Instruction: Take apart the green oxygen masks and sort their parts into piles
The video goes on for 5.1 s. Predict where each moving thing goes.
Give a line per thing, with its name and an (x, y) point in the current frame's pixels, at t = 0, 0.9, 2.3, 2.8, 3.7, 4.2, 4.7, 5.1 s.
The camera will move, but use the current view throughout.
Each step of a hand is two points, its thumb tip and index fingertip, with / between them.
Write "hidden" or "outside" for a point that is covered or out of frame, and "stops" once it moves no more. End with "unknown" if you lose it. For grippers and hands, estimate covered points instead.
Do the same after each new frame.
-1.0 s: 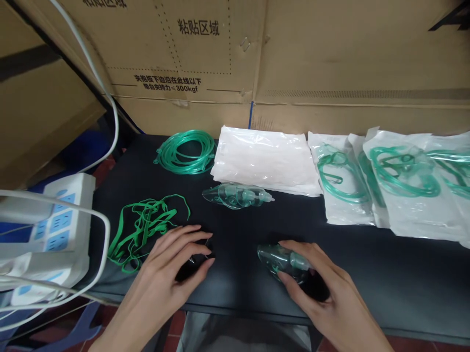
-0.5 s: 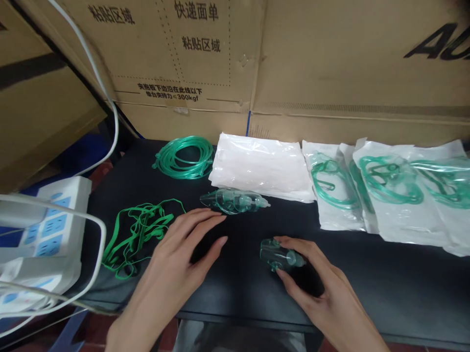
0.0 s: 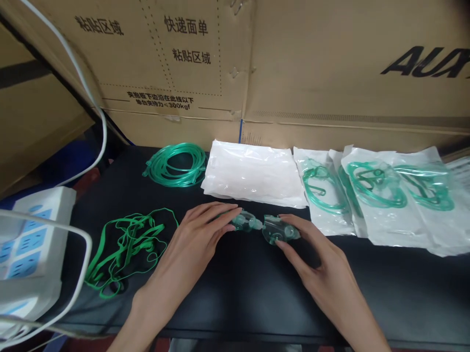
clear green oxygen mask: (279, 231) (256, 227) (248, 213) stops
white and clear plastic pouch: (380, 198) (380, 198) (389, 197) (423, 213) (262, 176) (258, 174) (265, 171) (254, 180)
coiled green tubing: (377, 186) (377, 186) (382, 185) (406, 195) (375, 256) (377, 262) (316, 312) (284, 298)
clear green oxygen mask: (383, 179) (383, 179) (390, 180) (429, 184) (375, 213) (382, 222) (293, 264) (267, 255)
green elastic strap: (369, 179) (369, 179) (373, 177) (396, 191) (354, 238) (361, 248) (308, 303) (288, 291)
right hand: (284, 243)/(282, 220) (264, 237)/(255, 216) (410, 223)/(410, 212) (431, 230)/(443, 219) (418, 284)/(396, 255) (430, 294)/(402, 257) (359, 305)/(323, 282) (314, 276)/(303, 257)

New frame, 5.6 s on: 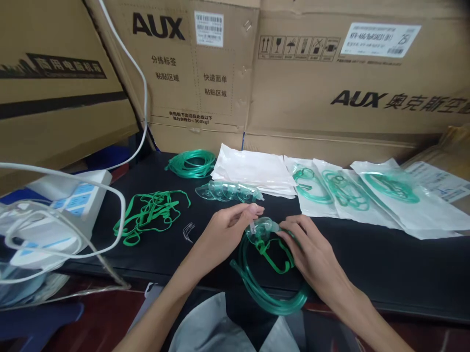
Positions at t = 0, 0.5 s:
left hand: (258, 205)/(266, 210) (272, 222)/(275, 225)
right hand: (282, 233)/(277, 229) (280, 240)/(274, 239)

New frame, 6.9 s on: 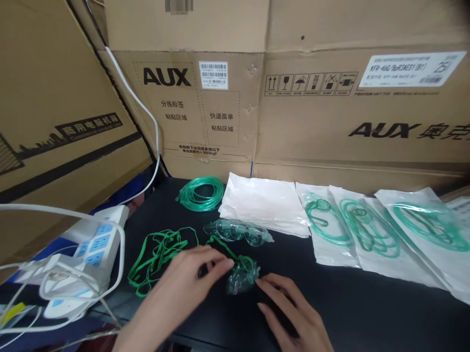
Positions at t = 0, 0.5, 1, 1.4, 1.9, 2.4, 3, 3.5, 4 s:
clear green oxygen mask: (242, 278) (266, 277) (286, 283) (289, 286) (302, 288) (296, 292) (322, 285) (316, 289) (318, 299)
green elastic strap: (228, 250) (261, 257) (278, 286) (285, 315) (274, 296) (268, 302) (289, 294) (300, 290) (301, 288)
bent metal nose clip: hidden (206, 292) (206, 292) (206, 292) (203, 280) (200, 270) (197, 276) stops
left hand: (230, 258)/(228, 269) (271, 273)/(274, 283) (280, 304)/(291, 286) (285, 302)/(295, 309) (232, 295)/(240, 279) (205, 273)/(208, 265) (261, 288)/(261, 298) (301, 293)/(310, 292) (294, 294)/(302, 300)
right hand: (266, 306)/(256, 284) (273, 298)/(267, 268) (290, 295)/(282, 271) (285, 291)/(278, 276) (295, 281)/(292, 283) (286, 293)/(283, 284) (315, 285)/(313, 291) (310, 292)/(305, 291) (309, 302)/(304, 302)

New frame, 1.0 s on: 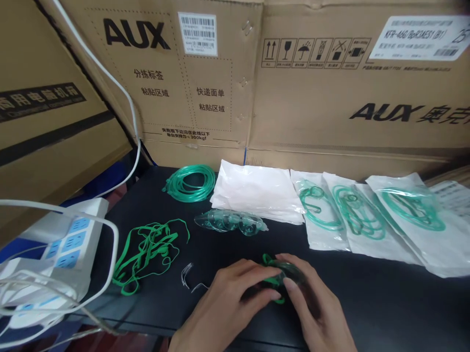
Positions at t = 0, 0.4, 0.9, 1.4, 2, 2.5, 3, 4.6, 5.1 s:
clear green oxygen mask: (283, 276) (286, 278) (299, 278) (292, 282) (318, 274) (314, 280) (315, 289) (293, 289) (288, 277)
green elastic strap: (273, 277) (279, 300) (266, 281) (261, 289) (283, 278) (294, 274) (294, 273) (149, 251) (149, 251)
bent metal nose clip: (199, 286) (199, 286) (195, 274) (191, 264) (189, 269) stops
left hand: (275, 293)/(286, 275) (279, 290)/(290, 297) (225, 287)/(234, 272) (197, 266)/(200, 258) (256, 278)/(255, 288) (295, 279)/(303, 278) (288, 280)/(296, 286) (223, 262)/(221, 252) (281, 280)/(289, 296)
right hand: (285, 283)/(277, 260) (280, 280)/(272, 265) (290, 269)/(286, 270) (281, 281)/(277, 272) (308, 271)/(306, 277) (304, 279)/(300, 278) (303, 288)/(299, 289) (280, 288)/(278, 266) unknown

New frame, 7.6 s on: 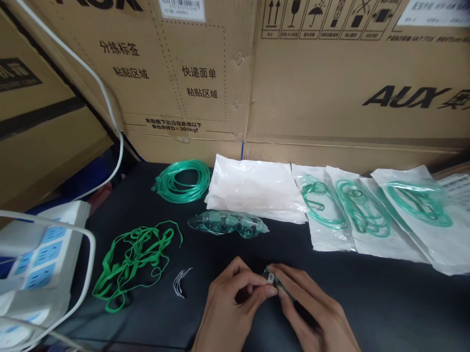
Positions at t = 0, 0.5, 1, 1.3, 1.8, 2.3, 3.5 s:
clear green oxygen mask: (278, 284) (277, 293) (281, 299) (279, 296) (279, 286) (278, 276) (253, 231)
metal nose clip: (271, 279) (270, 278) (262, 293) (261, 296) hidden hidden hidden
left hand: (270, 284)/(271, 290) (269, 288)/(269, 273) (266, 307)/(273, 279) (266, 311)/(273, 283) (218, 290)/(222, 282) (212, 271)/(218, 252) (235, 232)/(247, 224)
right hand: (282, 295)/(265, 270) (275, 288)/(264, 278) (274, 308)/(270, 283) (279, 304)/(268, 279) (282, 293)/(275, 269) (283, 288)/(275, 269) (275, 242)/(254, 221)

